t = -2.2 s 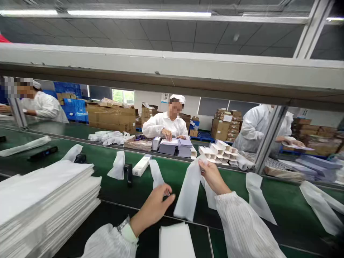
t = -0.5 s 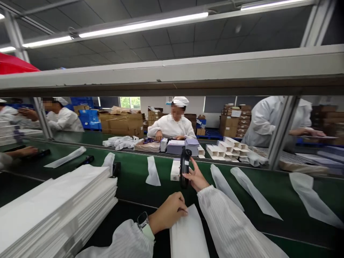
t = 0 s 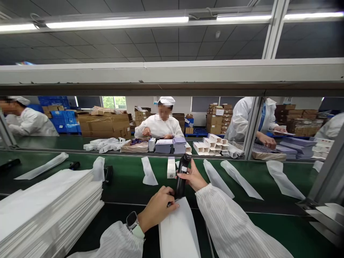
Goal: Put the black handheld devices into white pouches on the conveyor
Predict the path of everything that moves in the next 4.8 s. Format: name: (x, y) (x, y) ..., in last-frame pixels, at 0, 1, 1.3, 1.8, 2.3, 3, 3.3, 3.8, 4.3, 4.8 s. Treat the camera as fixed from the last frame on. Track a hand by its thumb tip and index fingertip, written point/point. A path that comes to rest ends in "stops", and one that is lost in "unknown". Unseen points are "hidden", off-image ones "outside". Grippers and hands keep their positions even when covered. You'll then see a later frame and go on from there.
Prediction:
white pouch: (180, 229) (173, 222) (171, 221) (162, 211) (195, 186) (249, 178) stops
white pouch: hidden hidden hidden hidden hidden (170, 223) (173, 223) (176, 224) (178, 223) (178, 217)
black handheld device: (108, 174) (108, 174) (108, 174) (108, 174) (108, 174) (159, 170) (170, 166) (173, 171) (173, 173) (174, 170)
left hand: (179, 204)/(174, 212) (175, 185)/(172, 196) (174, 182)/(172, 194) (164, 173)/(163, 170) (171, 229)/(167, 218) (171, 210)/(170, 206) (173, 202)/(170, 208) (174, 201)/(171, 205) (175, 201)/(168, 203) (175, 197)/(169, 196)
right hand: (179, 174)/(187, 155) (179, 183)/(176, 196) (182, 195)/(180, 208) (167, 185)/(167, 174) (188, 166)/(187, 158) (167, 173)/(171, 163) (173, 172)/(179, 152) (173, 173)/(179, 156) (173, 167)/(178, 159) (174, 166)/(177, 161)

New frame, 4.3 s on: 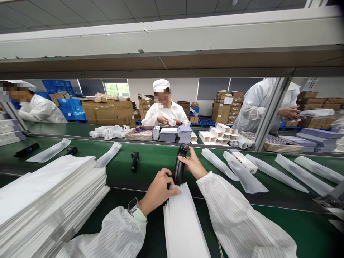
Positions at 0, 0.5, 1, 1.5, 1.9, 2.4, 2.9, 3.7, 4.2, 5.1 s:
white pouch: (186, 222) (187, 216) (182, 212) (211, 163) (230, 169) stops
white pouch: hidden hidden hidden (183, 227) (181, 228) (184, 224) (184, 222) (167, 209) (213, 169) (222, 172)
black handheld device: (134, 161) (134, 161) (134, 161) (134, 161) (134, 161) (185, 148) (176, 168) hidden hidden hidden
left hand: (181, 191)/(173, 192) (180, 187)/(174, 186) (175, 174)/(169, 180) (179, 208)/(174, 206) (180, 208)/(173, 205) (178, 200)/(179, 198) (182, 205)/(175, 202) (176, 171)/(169, 182) (182, 201)/(176, 203) (176, 201)/(176, 196)
right hand: (179, 157)/(183, 149) (179, 156)/(182, 150) (175, 179)/(171, 187) (211, 139)/(209, 144) (159, 174)/(161, 168) (186, 150)/(189, 149) (183, 161)/(186, 150) (179, 199)/(175, 203) (214, 148)/(213, 151) (177, 172)/(172, 165)

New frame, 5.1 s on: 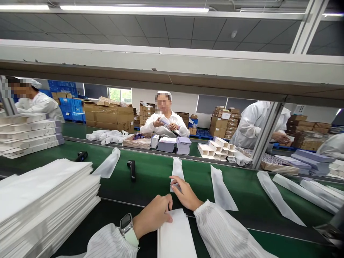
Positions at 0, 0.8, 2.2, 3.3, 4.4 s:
white pouch: (177, 235) (176, 239) (184, 234) (167, 217) (217, 186)
black handheld device: (132, 169) (132, 169) (192, 175) hidden hidden
left hand: (172, 219)/(172, 213) (175, 228)/(174, 227) (182, 210)/(180, 217) (169, 178)/(170, 182) unknown
right hand: (174, 186)/(170, 178) (148, 191)/(145, 178) (187, 177)/(191, 159) (167, 246)/(155, 208) (146, 190)/(142, 181)

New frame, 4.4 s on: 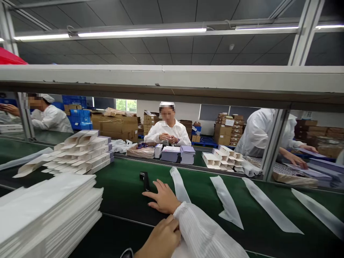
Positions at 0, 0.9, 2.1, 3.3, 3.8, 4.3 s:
white pouch: hidden (193, 241) outside (162, 251) (132, 254) (198, 201)
black handheld device: (145, 181) (177, 174) hidden hidden hidden hidden
right hand: (150, 205)/(145, 194) (172, 184)/(173, 174) (198, 176)/(199, 173) (181, 215)/(179, 224) unknown

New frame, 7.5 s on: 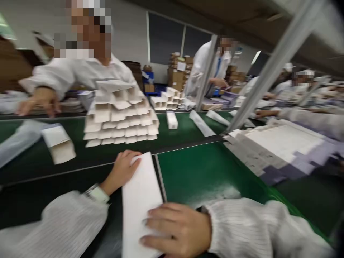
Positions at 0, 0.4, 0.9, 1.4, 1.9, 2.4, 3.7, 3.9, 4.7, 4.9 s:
small stack of white pouches: (141, 204) (142, 213) (142, 211) (139, 210) (139, 208) (141, 206) (143, 207) (143, 210) (142, 206) (143, 204)
left hand: (137, 159)/(138, 156) (135, 160)/(138, 157) (135, 161)/(138, 158) (137, 160)/(139, 157) (138, 161)/(140, 157) (135, 160)/(138, 155) outside/(128, 249) outside/(125, 251) outside/(129, 242) outside/(129, 240)

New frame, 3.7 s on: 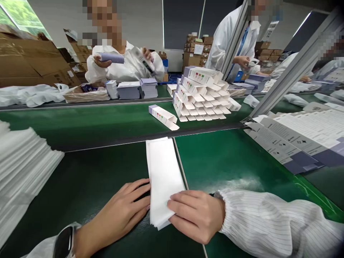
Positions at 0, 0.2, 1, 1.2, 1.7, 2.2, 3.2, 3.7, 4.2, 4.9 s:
small stack of white pouches: (165, 179) (165, 182) (164, 179) (164, 178) (163, 177) (161, 176) (152, 166) (157, 148) (157, 148) (166, 165)
left hand: (147, 208)/(160, 200) (146, 207)/(157, 201) (147, 214)/(160, 196) (147, 215)/(159, 194) (152, 224)/(160, 194) (150, 215)/(159, 193) unknown
right hand: (175, 221)/(173, 218) (176, 227)/(174, 222) (178, 227)/(170, 218) (179, 224)/(169, 215) (179, 217)/(169, 211) (178, 217)/(167, 206) (174, 215)/(166, 203) unknown

